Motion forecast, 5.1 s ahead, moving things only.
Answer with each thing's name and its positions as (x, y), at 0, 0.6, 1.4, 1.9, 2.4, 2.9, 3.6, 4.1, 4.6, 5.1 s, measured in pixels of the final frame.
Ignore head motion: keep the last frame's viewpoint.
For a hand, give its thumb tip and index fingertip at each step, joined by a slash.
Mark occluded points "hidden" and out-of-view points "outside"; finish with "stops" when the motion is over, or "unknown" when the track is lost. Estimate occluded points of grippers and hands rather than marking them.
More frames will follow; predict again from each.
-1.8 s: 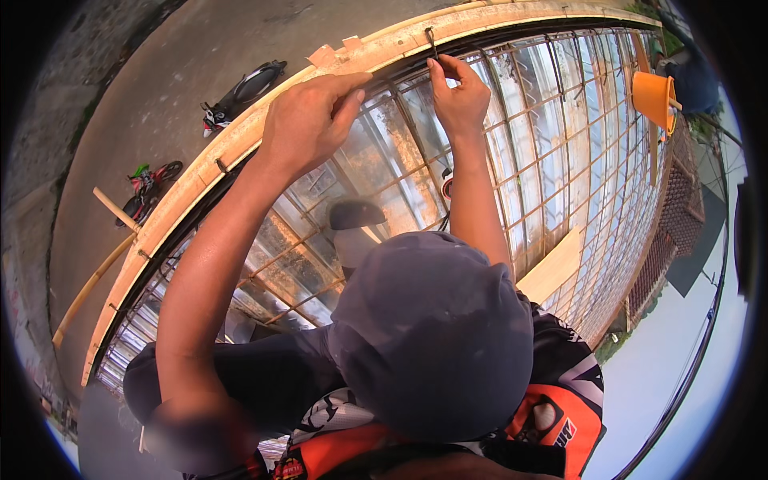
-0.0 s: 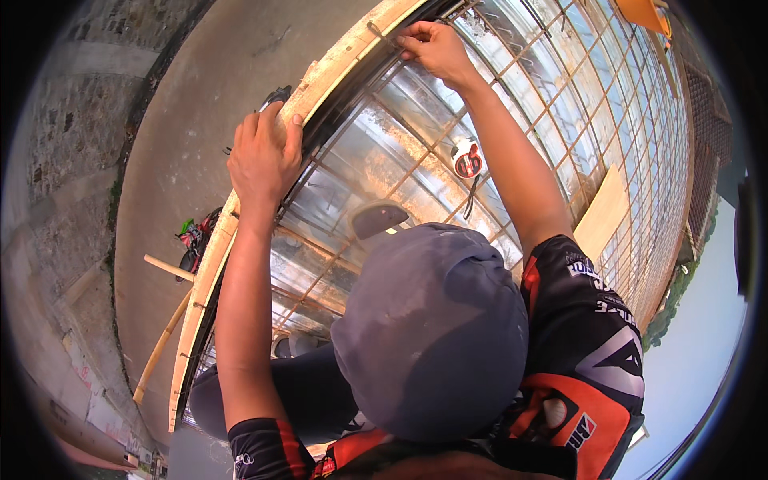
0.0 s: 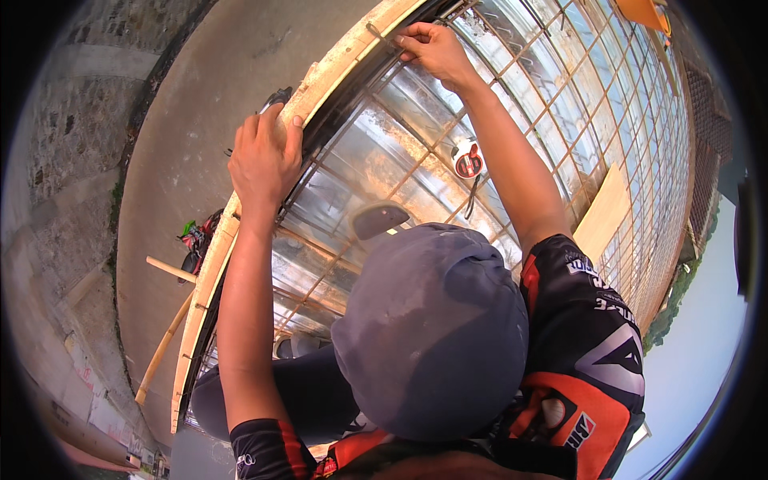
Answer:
right hand: (396, 38)/(392, 41) (394, 46)/(396, 43) (386, 61)/(388, 47) (370, 67)/(381, 58) (379, 58)/(393, 49) (389, 53)/(396, 47) (399, 47)/(392, 45) (399, 48)/(391, 44) (393, 56)/(393, 54) (398, 56)/(395, 51)

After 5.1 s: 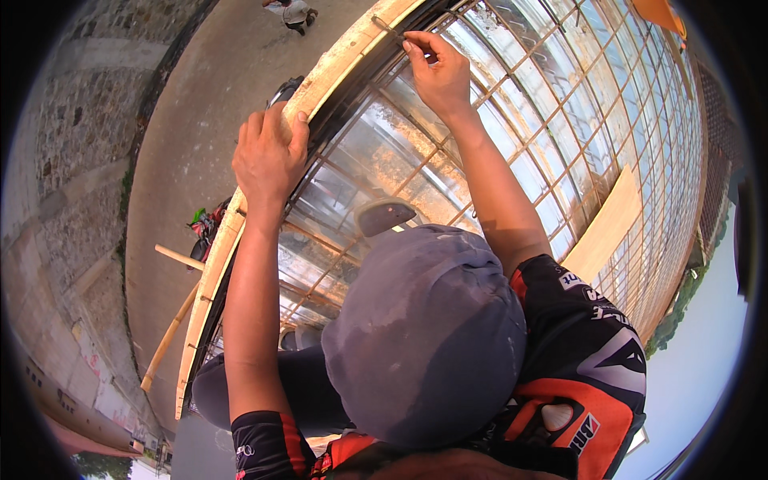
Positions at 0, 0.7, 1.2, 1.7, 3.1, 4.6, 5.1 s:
right hand: (407, 45)/(405, 39) (414, 38)/(411, 30) (402, 54)/(402, 39) (399, 48)/(402, 38) (402, 38)/(402, 28) (389, 54)/(402, 49) (393, 54)/(400, 40)

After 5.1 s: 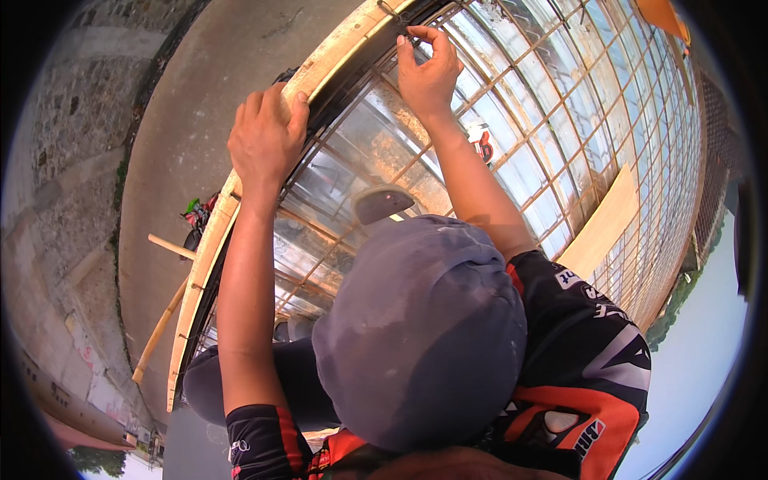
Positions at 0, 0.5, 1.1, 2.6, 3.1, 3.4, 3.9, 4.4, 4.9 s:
right hand: (396, 40)/(403, 27) (402, 29)/(401, 24) (387, 34)/(397, 30) (398, 37)/(422, 16) (399, 30)/(424, 12) (409, 32)/(414, 25) (410, 28)/(405, 21) (405, 33)/(407, 19) (397, 39)/(405, 25)

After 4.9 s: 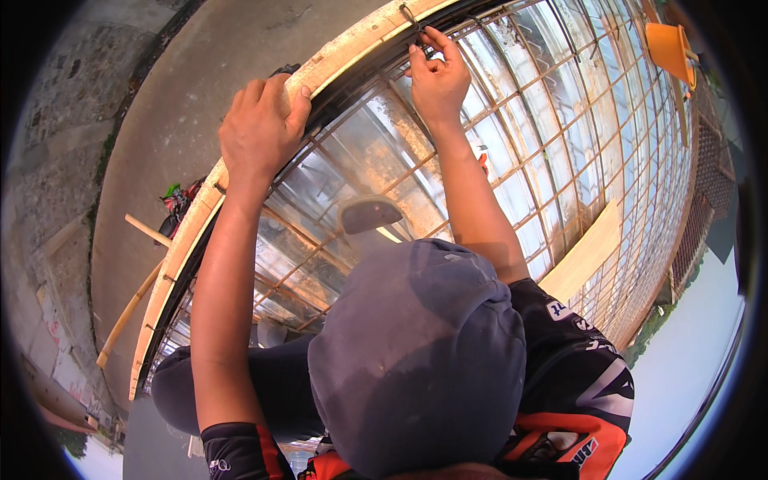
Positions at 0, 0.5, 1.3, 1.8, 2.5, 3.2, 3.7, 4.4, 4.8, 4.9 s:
right hand: (411, 47)/(421, 35) (402, 41)/(415, 37) (422, 37)/(428, 29) (422, 28)/(441, 18) (407, 35)/(440, 18) (420, 36)/(435, 23) (419, 31)/(429, 27) (425, 36)/(420, 27) (421, 37)/(413, 33) (427, 33)/(425, 28)

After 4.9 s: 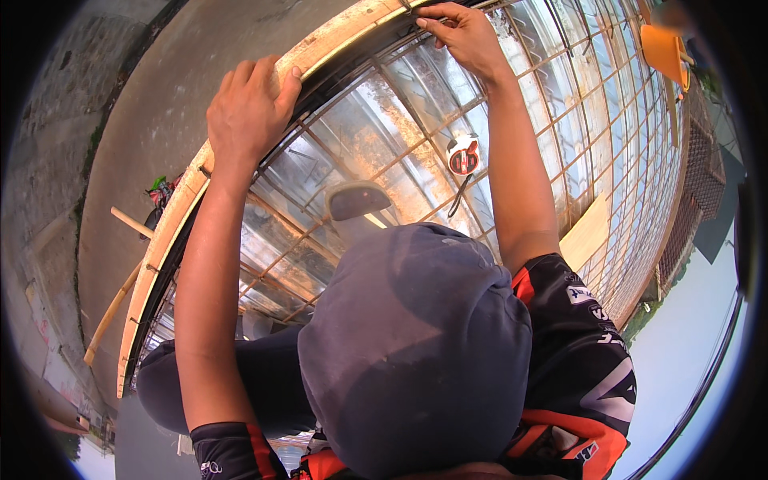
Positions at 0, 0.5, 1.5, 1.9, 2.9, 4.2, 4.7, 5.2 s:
thin dark tie wire: (413, 13) (408, 19) (414, 8) outside (449, 54) (424, 46) (420, 30) (420, 33)
right hand: (418, 21)/(416, 16) (406, 37)/(406, 28) (417, 16)/(421, 9) outside (478, 106)/(484, 110) (439, 73)/(443, 81) (440, 48)/(446, 55) (430, 46)/(444, 44)

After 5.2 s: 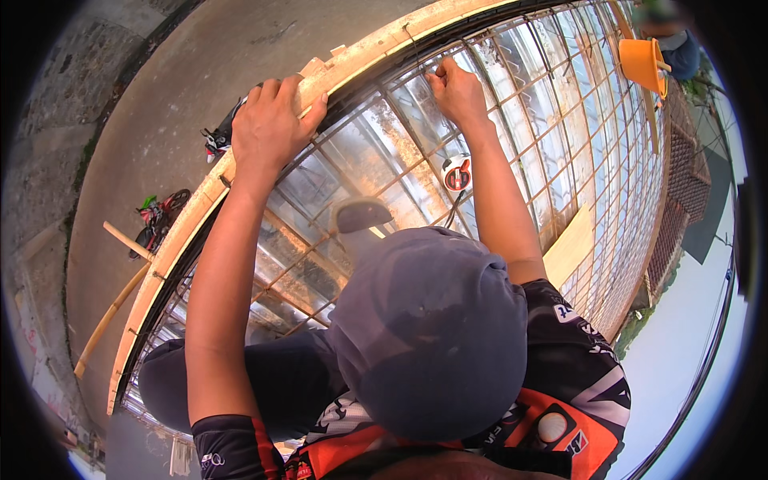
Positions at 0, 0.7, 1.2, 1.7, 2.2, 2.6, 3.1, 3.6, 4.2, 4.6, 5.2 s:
thin dark tie wire: (420, 62) (420, 50) (420, 54) (417, 70) (416, 64) (427, 75) (417, 79) (428, 70) (410, 72) (414, 60) (419, 63)
left hand: (322, 97)/(296, 80) (323, 97)/(297, 79) (321, 98)/(295, 82) (320, 99)/(293, 82) (429, 93)/(410, 70) (426, 73)/(405, 73) (419, 62)/(400, 68) (435, 80)/(415, 62) (388, 140)/(382, 131) (408, 124)/(403, 113) (415, 116)/(415, 119)
right hand: (429, 74)/(441, 72) (439, 64)/(431, 54) (443, 68)/(431, 60) (435, 86)/(443, 80) (431, 73)/(436, 71) (429, 78)/(429, 76) (427, 74)/(433, 72) (435, 75)/(439, 63) (427, 68)/(421, 62) (428, 61)/(427, 54) (425, 98)/(422, 94)

